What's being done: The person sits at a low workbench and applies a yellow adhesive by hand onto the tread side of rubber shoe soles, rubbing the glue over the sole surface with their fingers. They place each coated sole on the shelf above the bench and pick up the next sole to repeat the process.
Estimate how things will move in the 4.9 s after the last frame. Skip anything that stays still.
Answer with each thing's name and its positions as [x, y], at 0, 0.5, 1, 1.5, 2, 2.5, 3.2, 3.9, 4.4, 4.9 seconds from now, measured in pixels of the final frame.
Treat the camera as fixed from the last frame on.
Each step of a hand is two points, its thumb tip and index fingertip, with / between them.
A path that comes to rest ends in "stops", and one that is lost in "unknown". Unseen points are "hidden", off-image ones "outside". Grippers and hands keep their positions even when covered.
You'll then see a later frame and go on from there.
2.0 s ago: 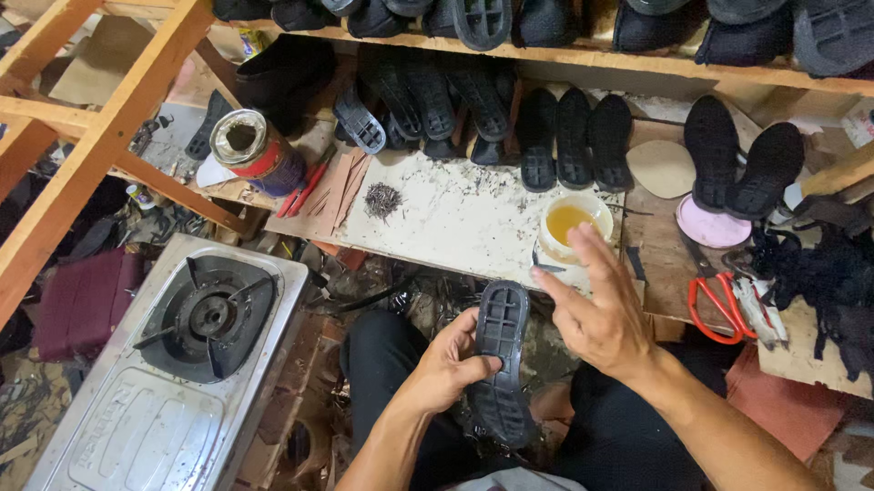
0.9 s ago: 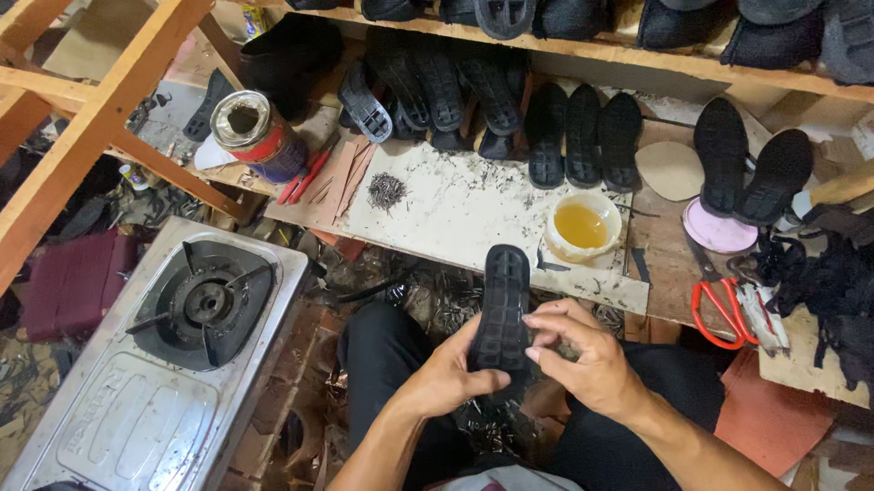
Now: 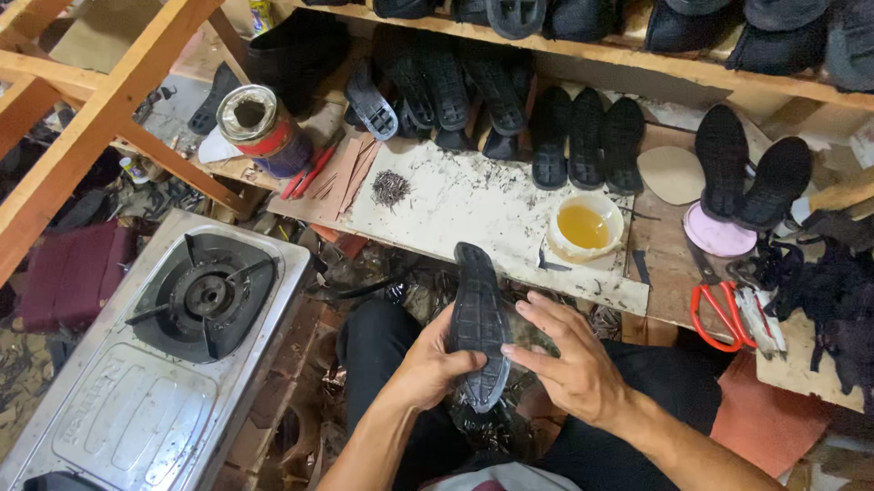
black rubber shoe sole: [479, 325] [476, 312] [464, 305] [468, 320] [516, 392] [674, 150] [664, 145] stops
black rubber shoe sole: [722, 160] [722, 160] [722, 160] [722, 160] [722, 160] [722, 160] [722, 160] [728, 141] [491, 244] [457, 345]
left hand: [481, 362]/[488, 304] [484, 342]/[481, 284] [479, 330]/[474, 282] [469, 348]/[471, 294] [448, 417]/[486, 385] [396, 336]/[401, 313] [395, 334]/[401, 309] [395, 334]/[399, 311] [445, 318]/[438, 276] [465, 337]/[472, 339]
right hand: [529, 355]/[503, 347] [532, 343]/[514, 333] [527, 369]/[499, 360] [532, 392]/[505, 381] [580, 414]/[537, 323] [702, 182]/[749, 135] [635, 176]/[677, 143] [715, 178]/[730, 162] [527, 348]/[520, 327] [563, 262]/[578, 226]

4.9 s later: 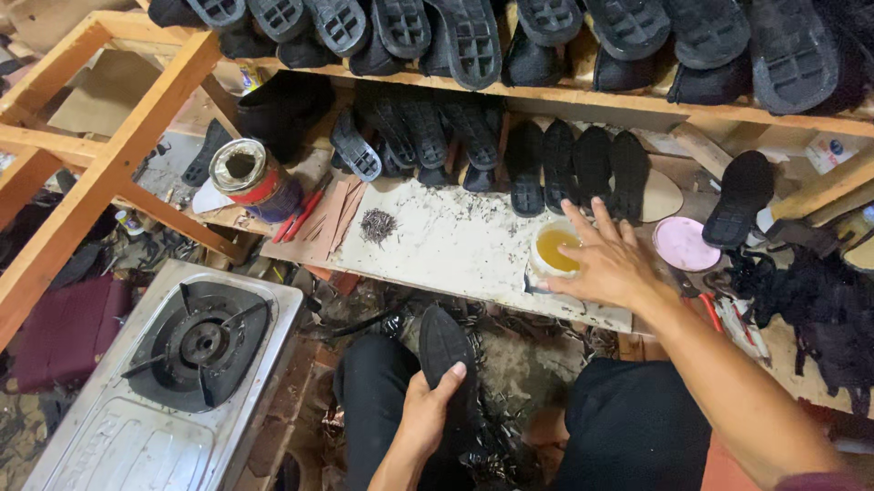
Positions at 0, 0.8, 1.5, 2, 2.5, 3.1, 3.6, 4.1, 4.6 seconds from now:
black rubber shoe sole: [449, 375] [472, 378] [463, 345] [446, 375] [477, 353] [462, 337] [453, 322] [455, 346] [489, 376]
left hand: [461, 367]/[468, 368] [474, 368]/[484, 349] [486, 375]/[483, 345] [442, 387]/[448, 363] [475, 384]/[483, 339] [473, 364]/[478, 328] [473, 333]/[467, 306] [450, 373]/[468, 338] [494, 379]/[492, 337]
right hand: [550, 285]/[561, 249] [528, 378]/[502, 378] [512, 383]/[503, 332] [545, 284]/[562, 269] [525, 375]/[499, 344] [523, 380]/[503, 382] [526, 377]/[502, 378] [560, 341]/[562, 265] [521, 295]/[520, 265]

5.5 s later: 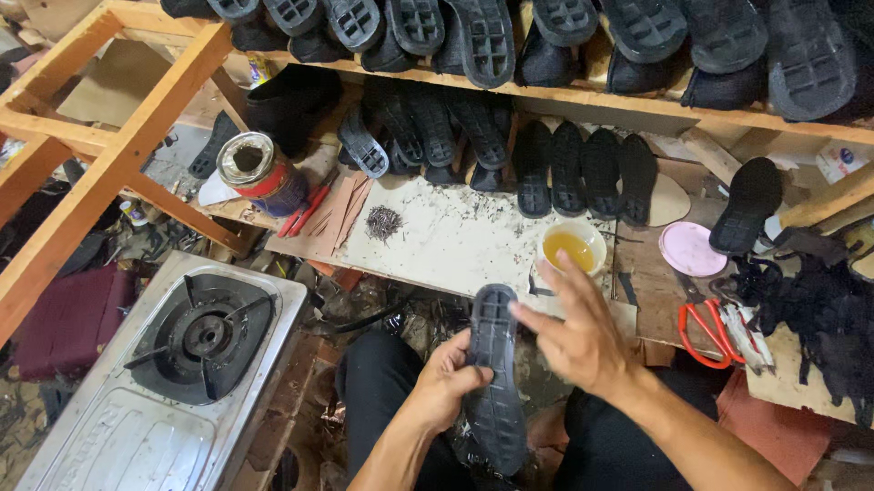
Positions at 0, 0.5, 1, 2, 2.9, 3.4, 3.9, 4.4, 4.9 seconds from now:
black rubber shoe sole: [494, 378] [493, 369] [462, 369] [467, 334] [499, 412] [583, 254] [697, 176] [689, 178] [689, 178]
left hand: [489, 376]/[502, 337] [488, 369]/[497, 337] [466, 383]/[461, 331] [475, 364]/[471, 316] [453, 461]/[492, 427] [392, 354]/[389, 321] [383, 364]/[382, 344] [367, 353]/[385, 371] [376, 352]/[399, 372]
right hand: [543, 326]/[515, 309] [532, 359]/[507, 361] [566, 285]/[577, 270] [528, 357]/[498, 347] [567, 403]/[502, 335] [640, 291]/[653, 220] [662, 208]/[727, 166] [693, 229]/[714, 213] [692, 220]/[726, 191]

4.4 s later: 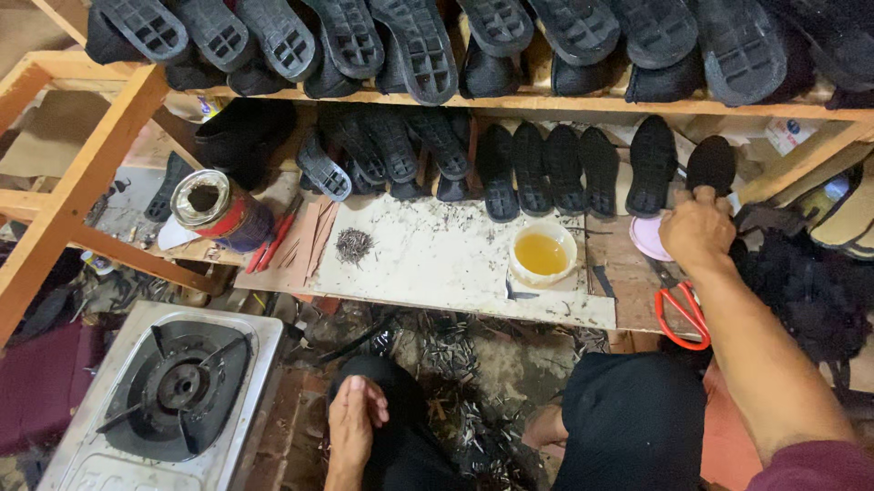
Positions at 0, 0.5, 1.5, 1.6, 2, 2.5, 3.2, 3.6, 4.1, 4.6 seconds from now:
black rubber shoe sole: [710, 177] [708, 184] [426, 396] [431, 393] [433, 409] [481, 415] [435, 384] [448, 383] [451, 382] [437, 363]
left hand: [355, 378]/[376, 393] [364, 376]/[390, 393] [423, 368]/[440, 368] [434, 375]/[447, 371] [422, 393]/[433, 384] [486, 391]/[500, 377] [435, 340]/[448, 330] [471, 389]/[472, 362] [467, 390]/[475, 355] [453, 360]/[456, 331]
right hand: [660, 212]/[678, 195] [658, 204]/[686, 172] [522, 292]/[530, 261] [526, 285]/[534, 247] [541, 283]/[553, 288] [530, 364]/[504, 342] [512, 416]/[491, 406] [523, 333]/[521, 294] [517, 377]/[490, 351] [513, 405]/[489, 411]

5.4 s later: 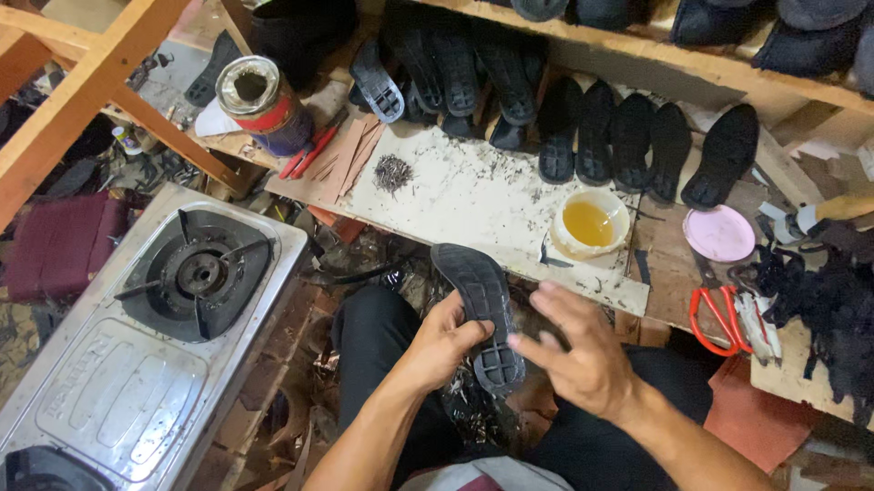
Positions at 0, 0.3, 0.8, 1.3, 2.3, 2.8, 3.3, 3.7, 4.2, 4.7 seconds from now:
black rubber shoe sole: [482, 316] [467, 289] [543, 353] [482, 333] [500, 354] [489, 323] [495, 343] [496, 325] [477, 290] [505, 319]
left hand: [485, 327]/[499, 298] [487, 310]/[482, 276] [468, 362]/[504, 338] [484, 344]/[484, 299] [495, 360]/[517, 311] [489, 312]/[491, 293] [488, 363]/[506, 313] [489, 350]/[499, 294] [484, 319]/[474, 269] [495, 358]/[506, 288]
right hand: [542, 341]/[514, 340] [536, 351]/[540, 302] [578, 307]/[578, 248] [560, 254]/[577, 209] [558, 299]/[525, 280] [534, 354]/[522, 336] [538, 334]/[517, 306] [544, 330]/[519, 313] [532, 352]/[503, 345] [560, 324]/[532, 313]

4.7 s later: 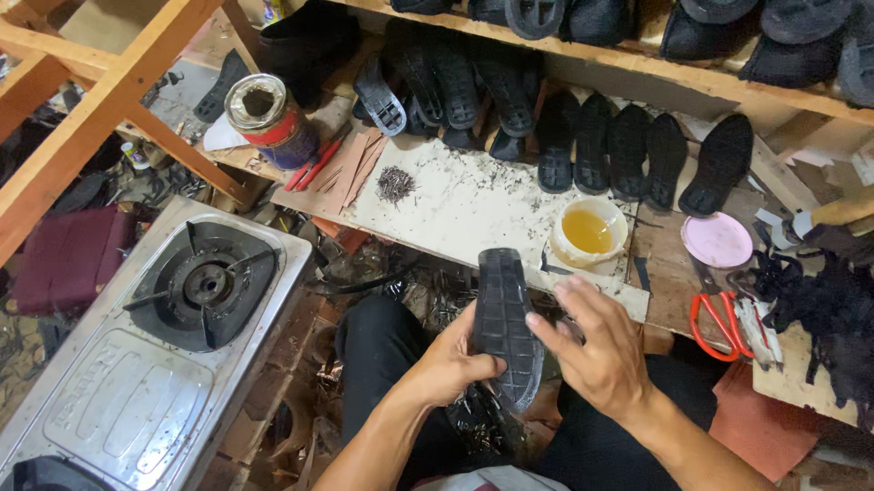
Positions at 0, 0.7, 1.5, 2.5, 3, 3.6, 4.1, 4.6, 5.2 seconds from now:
black rubber shoe sole: [507, 327] [512, 394] [709, 166] [732, 218] [710, 221] [736, 217] [744, 195] [760, 182] [760, 182]
left hand: [497, 365]/[507, 296] [470, 414]/[507, 385] [406, 339]/[412, 322] [406, 332]/[415, 320] [408, 331]/[415, 318] [407, 330]/[414, 320] [408, 328]/[416, 319] [418, 321]/[424, 316] [417, 325]/[420, 317]
right hand: [561, 331]/[533, 320] [570, 384]/[517, 337] [726, 199]/[778, 154] [725, 228]/[750, 196] [693, 206]/[735, 180] [725, 186]/[787, 138] [734, 161]/[774, 133] [691, 277]/[688, 238] [676, 331]/[651, 280]

